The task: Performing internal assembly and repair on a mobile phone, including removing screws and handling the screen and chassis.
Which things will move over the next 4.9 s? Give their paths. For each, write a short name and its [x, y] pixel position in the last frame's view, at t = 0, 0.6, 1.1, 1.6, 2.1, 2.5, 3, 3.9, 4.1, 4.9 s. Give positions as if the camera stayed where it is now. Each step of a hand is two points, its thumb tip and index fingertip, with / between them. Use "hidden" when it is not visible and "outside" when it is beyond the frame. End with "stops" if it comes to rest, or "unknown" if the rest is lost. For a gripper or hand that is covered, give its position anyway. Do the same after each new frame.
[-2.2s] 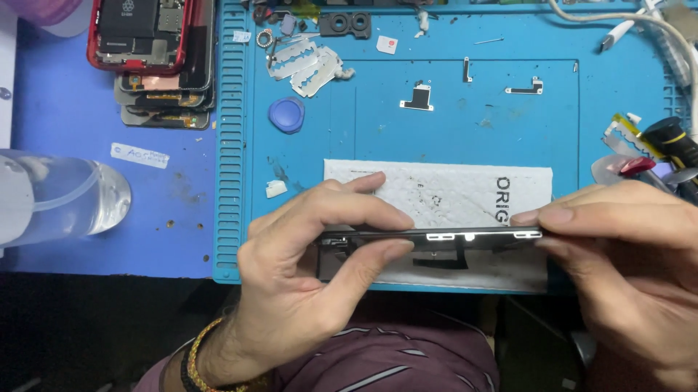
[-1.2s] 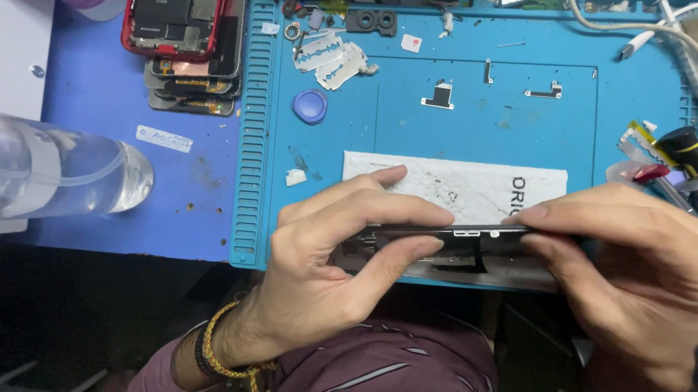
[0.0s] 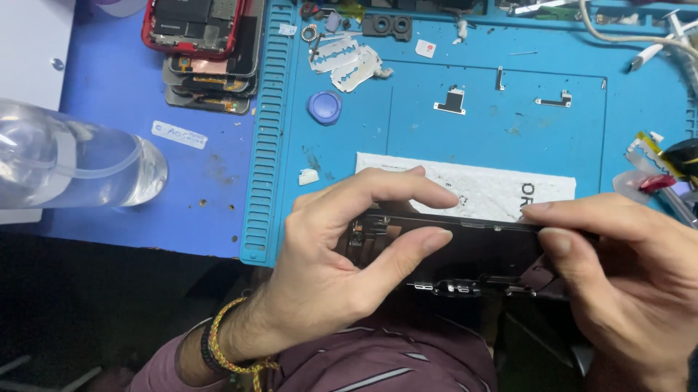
black phone screen assembly: [478, 255] [484, 232] [499, 240] [472, 240] [454, 258] [550, 228] [515, 278] [540, 274] [537, 269] [604, 223]
red open phone chassis: [193, 24] [193, 24] [193, 24] [193, 24] [193, 24] [193, 24] [193, 24] outside outside [377, 269]
left hand: [442, 234]/[441, 203] [459, 264]/[422, 114] [454, 271]/[428, 125] [393, 260]/[385, 128] [378, 272]/[374, 136] [368, 286]/[358, 133] [235, 7]/outside outside [239, 5]/outside [391, 330]/[364, 300]
right hand: [548, 222]/[543, 209] [569, 207]/[556, 186] [589, 195]/[576, 183] [561, 274]/[579, 174] [466, 297]/[510, 185] [520, 282]/[593, 171] [499, 313]/[553, 238] [519, 314]/[581, 241] [520, 314]/[578, 238] [572, 282]/[674, 188]

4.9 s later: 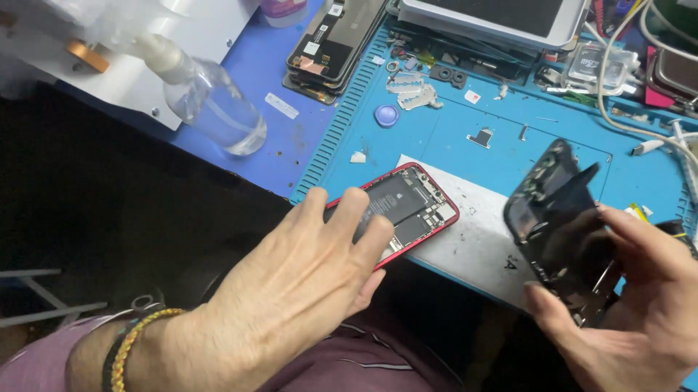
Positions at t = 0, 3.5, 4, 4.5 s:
black phone screen assembly: [565, 234] hidden hidden [524, 235]
red open phone chassis: [384, 216] [430, 205] stops
left hand: [379, 267]/[368, 229] [352, 194]/[357, 213] [333, 177]/[334, 195] [370, 209]/[368, 180]

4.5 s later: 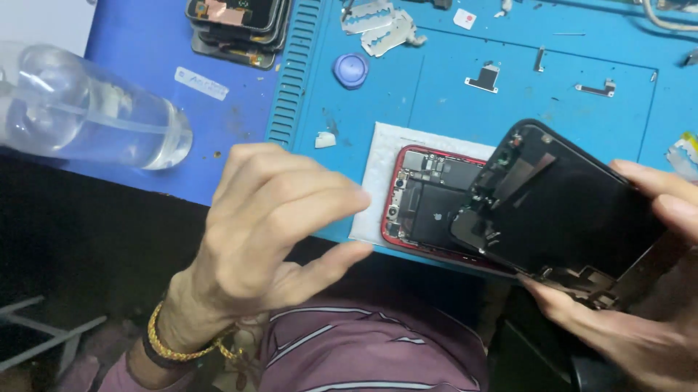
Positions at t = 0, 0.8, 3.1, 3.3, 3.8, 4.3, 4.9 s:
black phone screen assembly: [567, 212] [527, 231] [646, 198] [617, 210] [678, 119] outside outside
left hand: [368, 242]/[357, 200] [455, 287]/[432, 111] [376, 235]/[384, 223] [353, 210]/[366, 185] [347, 208]/[356, 177] [330, 211]/[341, 191] [325, 191]/[322, 177]
right hand: [530, 286]/[654, 192] [519, 298]/[565, 177] [605, 274]/[659, 216] [576, 275]/outside [634, 206]/outside outside outside

